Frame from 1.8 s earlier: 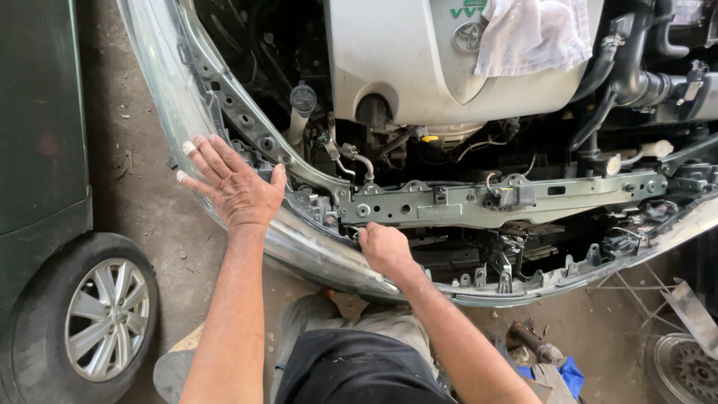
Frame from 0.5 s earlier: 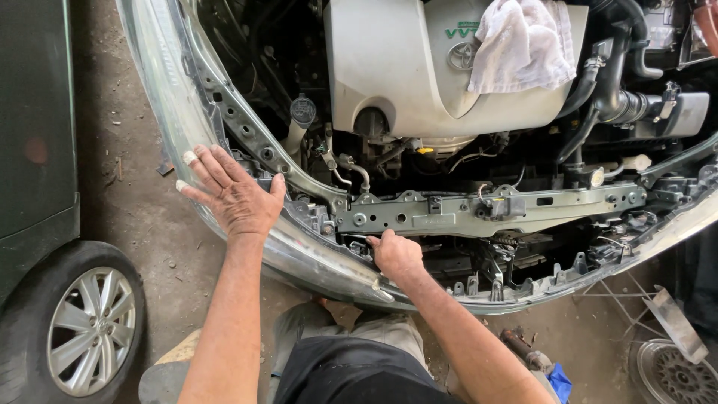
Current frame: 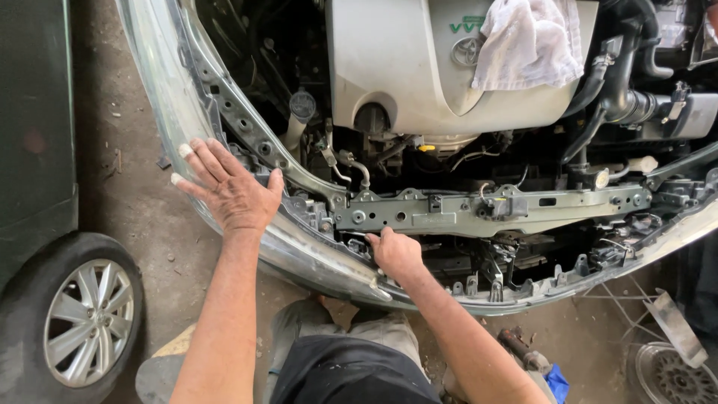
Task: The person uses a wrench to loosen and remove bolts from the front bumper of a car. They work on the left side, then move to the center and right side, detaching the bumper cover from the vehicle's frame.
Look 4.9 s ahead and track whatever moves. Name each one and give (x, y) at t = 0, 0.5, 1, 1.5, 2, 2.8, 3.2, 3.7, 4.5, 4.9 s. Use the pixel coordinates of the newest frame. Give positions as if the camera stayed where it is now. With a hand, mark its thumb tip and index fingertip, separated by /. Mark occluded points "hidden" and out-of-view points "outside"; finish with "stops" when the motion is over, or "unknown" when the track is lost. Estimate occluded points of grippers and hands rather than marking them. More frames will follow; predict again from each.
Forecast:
small silver combination wrench: (361, 235) (414, 251) (436, 270) (462, 300) (514, 302) outside outside outside outside (701, 212)
left hand: (275, 173)/(205, 140) (277, 172)/(205, 141) (283, 172)/(209, 143) (282, 175)/(206, 141) (423, 242)/(403, 209) (528, 228)/(476, 200) (529, 216)/(477, 200) (505, 220)/(451, 209) stops
right hand: (370, 236)/(387, 242) (419, 254)/(430, 265) (445, 279)/(448, 285) (475, 320)/(463, 309) (519, 317)/(513, 310) outside outside outside outside (693, 211)/(671, 218)

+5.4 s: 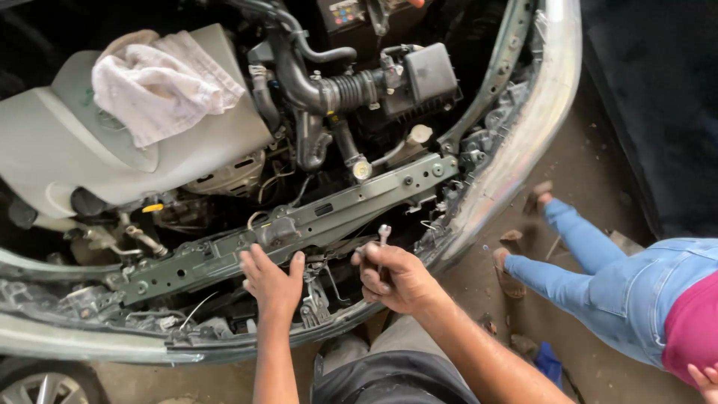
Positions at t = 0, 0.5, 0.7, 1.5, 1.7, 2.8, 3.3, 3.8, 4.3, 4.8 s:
small silver combination wrench: (384, 245) (368, 266) (350, 252) (398, 267) (426, 258) (443, 189) (448, 186) (427, 182) (396, 154) (453, 146)
left hand: (303, 256)/(249, 248) (369, 258)/(378, 253) (353, 240)/(363, 244) (412, 264)/(412, 267) (434, 254)/(434, 261) (445, 194)/(442, 188) (447, 193)/(449, 187) (429, 188)/(431, 187) (395, 162)/(378, 149) (447, 152)/(435, 150)
right hand: (368, 249)/(356, 263) (368, 283)/(374, 280) (399, 264)/(403, 262) (420, 269)/(426, 263) (447, 256)/(451, 250) (454, 150)/(454, 146) (450, 156)/(453, 153) (432, 160)/(434, 161) (399, 149)/(400, 162) (441, 141)/(448, 153)

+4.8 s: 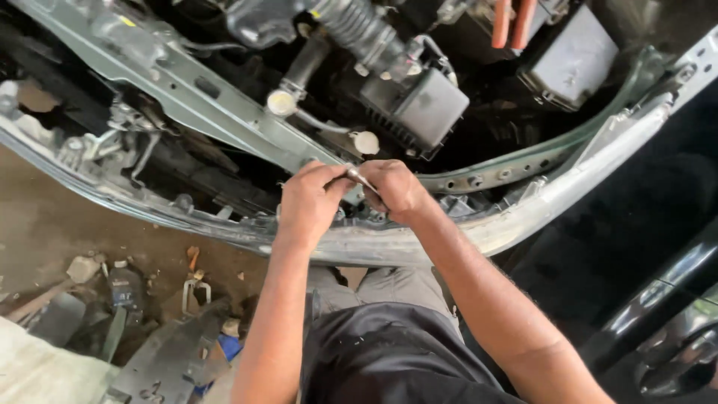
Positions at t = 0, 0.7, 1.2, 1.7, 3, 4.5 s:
small silver combination wrench: (363, 181) (307, 189) (290, 190) (217, 217) stops
left hand: (351, 179)/(346, 165) (292, 180)/(300, 175) (290, 188)/(297, 192) (250, 204)/(241, 205) (252, 200)/(249, 208) (250, 201)/(247, 209)
right hand: (363, 165)/(356, 181) (310, 204)/(305, 175) (296, 197)/(291, 186) (339, 206)/(334, 199) (356, 199)/(341, 198) (350, 199)/(343, 202)

